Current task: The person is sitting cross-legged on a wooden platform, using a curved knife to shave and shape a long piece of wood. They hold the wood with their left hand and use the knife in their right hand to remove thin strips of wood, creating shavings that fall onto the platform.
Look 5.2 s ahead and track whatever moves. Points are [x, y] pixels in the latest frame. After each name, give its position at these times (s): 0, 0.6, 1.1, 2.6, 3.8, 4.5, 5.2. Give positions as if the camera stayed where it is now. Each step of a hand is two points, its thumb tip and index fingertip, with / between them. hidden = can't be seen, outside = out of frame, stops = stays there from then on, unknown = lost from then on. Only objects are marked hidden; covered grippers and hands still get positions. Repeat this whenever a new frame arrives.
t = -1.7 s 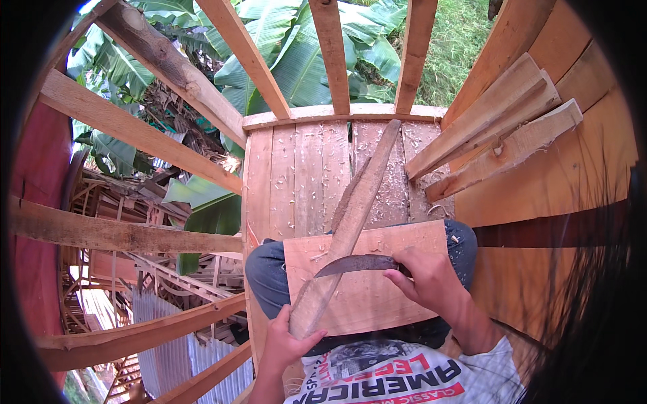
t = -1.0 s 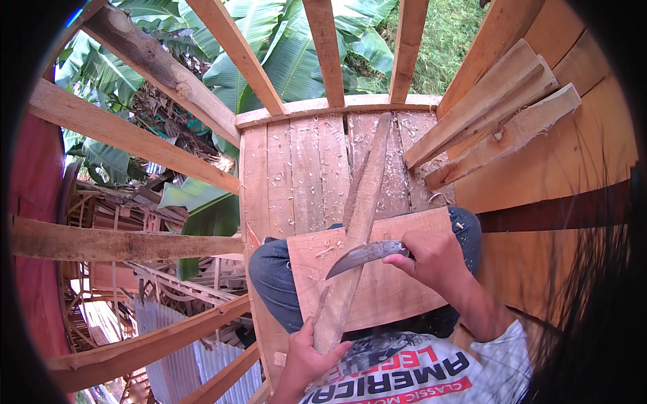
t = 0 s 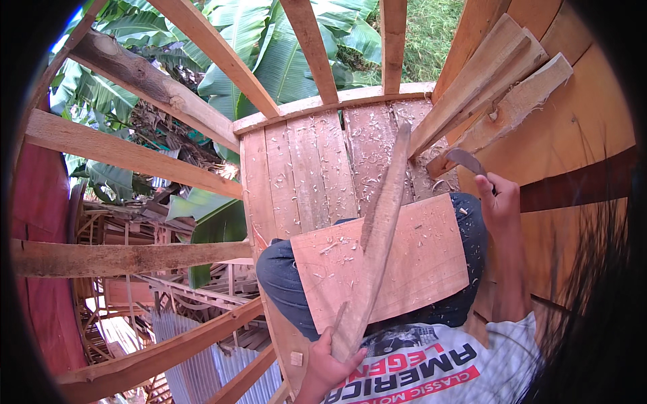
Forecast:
long tapered piece of wood: [379, 242] [356, 279] [362, 294] [379, 292] [386, 291] [386, 291] [390, 287]
curved knife: [470, 164] [382, 291] [372, 295] [386, 300] [418, 237] [443, 207] [398, 278]
left hand: [363, 351]/[343, 334] [348, 365]/[329, 356] [354, 371]/[334, 362] [362, 370]/[337, 364] stops
right hand: [462, 184]/[476, 197] [389, 299]/[415, 291] [381, 303]/[410, 296] [399, 299]/[429, 288] [420, 251]/[446, 250] [438, 228]/[465, 231] [406, 277]/[437, 271]

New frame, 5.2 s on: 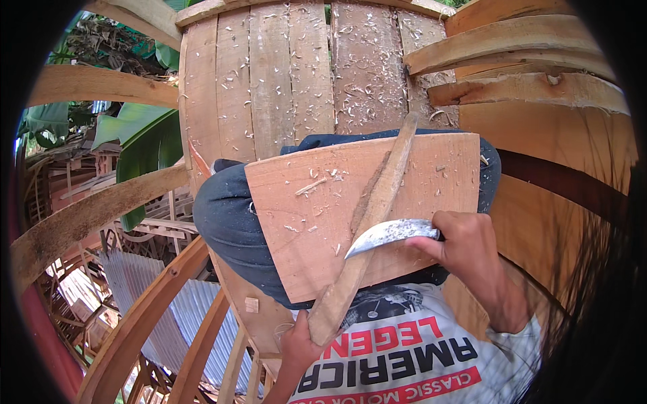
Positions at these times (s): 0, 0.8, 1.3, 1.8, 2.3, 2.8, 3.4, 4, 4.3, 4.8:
long tapered piece of wood: [370, 228] [370, 230] [365, 224] [365, 225] [361, 225] [363, 225] [365, 225] [364, 229] [360, 231] [358, 234]
curved knife: [398, 229] [388, 237] [406, 192] [410, 203] [417, 166] [381, 258] [418, 223] [464, 158] [422, 199] [450, 176]
left hand: [340, 332]/[311, 321] [339, 333]/[309, 323] [339, 327]/[309, 316] [340, 329]/[315, 312] [338, 333]/[319, 311] [338, 332]/[316, 309] [341, 331]/[322, 310] [336, 331]/[320, 310] [334, 333]/[319, 312] [328, 333]/[314, 313]
right hand: [413, 233]/[448, 229] [397, 247]/[435, 238] [412, 205]/[450, 199] [422, 214]/[455, 212] [439, 170]/[465, 177] [392, 268]/[426, 255] [428, 232]/[457, 227] [469, 172]/[484, 188] [431, 214]/[454, 217] [460, 185]/[477, 202]

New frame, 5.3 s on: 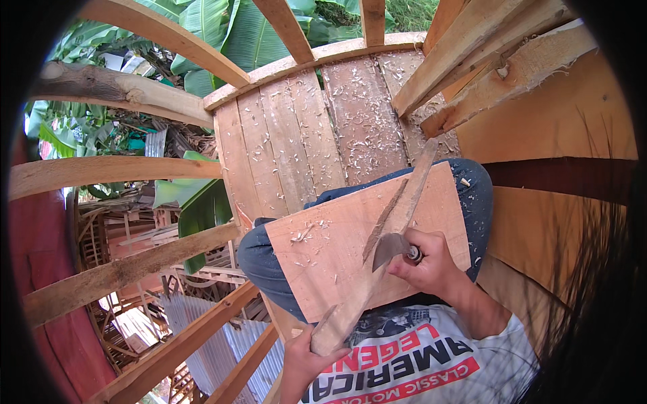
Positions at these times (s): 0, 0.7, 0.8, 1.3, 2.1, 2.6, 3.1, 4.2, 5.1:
long tapered piece of wood: [382, 258] [435, 192] [413, 186] [431, 194] [374, 207] [404, 204] [388, 197] [399, 185] [399, 182]
curved knife: [393, 245] [478, 188] [453, 229] [427, 247] [510, 156] [426, 196] [393, 248] [409, 236] [426, 222]
left hand: [346, 349]/[325, 331] [386, 323]/[389, 306] [381, 316]/[379, 298] [388, 335]/[380, 313] [371, 343]/[369, 323] [384, 347]/[383, 325] [378, 331]/[377, 308] [379, 317]/[362, 294] [379, 311]/[361, 290]
right hand: [382, 269]/[395, 253] [453, 227]/[415, 215] [456, 243]/[423, 224] [423, 264]/[459, 236] [491, 174]/[499, 183] [430, 205]/[461, 198] [395, 263]/[428, 241] [409, 251]/[448, 232] [423, 238]/[447, 226]

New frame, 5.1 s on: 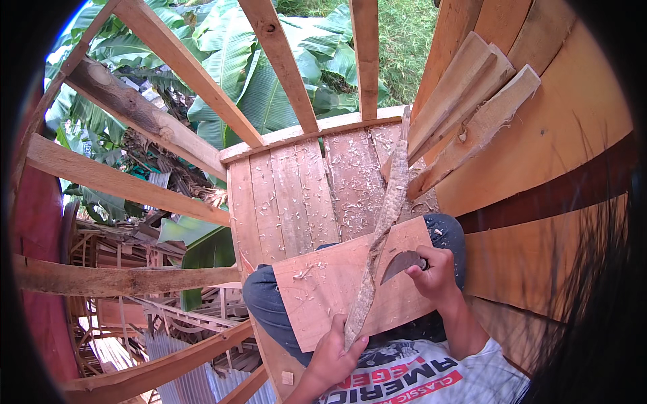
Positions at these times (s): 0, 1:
long tapered piece of wood: [382, 232] [405, 230]
curved knife: [403, 262] [433, 259]
left hand: [367, 338]/[351, 322] [384, 339]/[391, 328]
right hand: [400, 272]/[422, 266] [394, 289]/[389, 282]

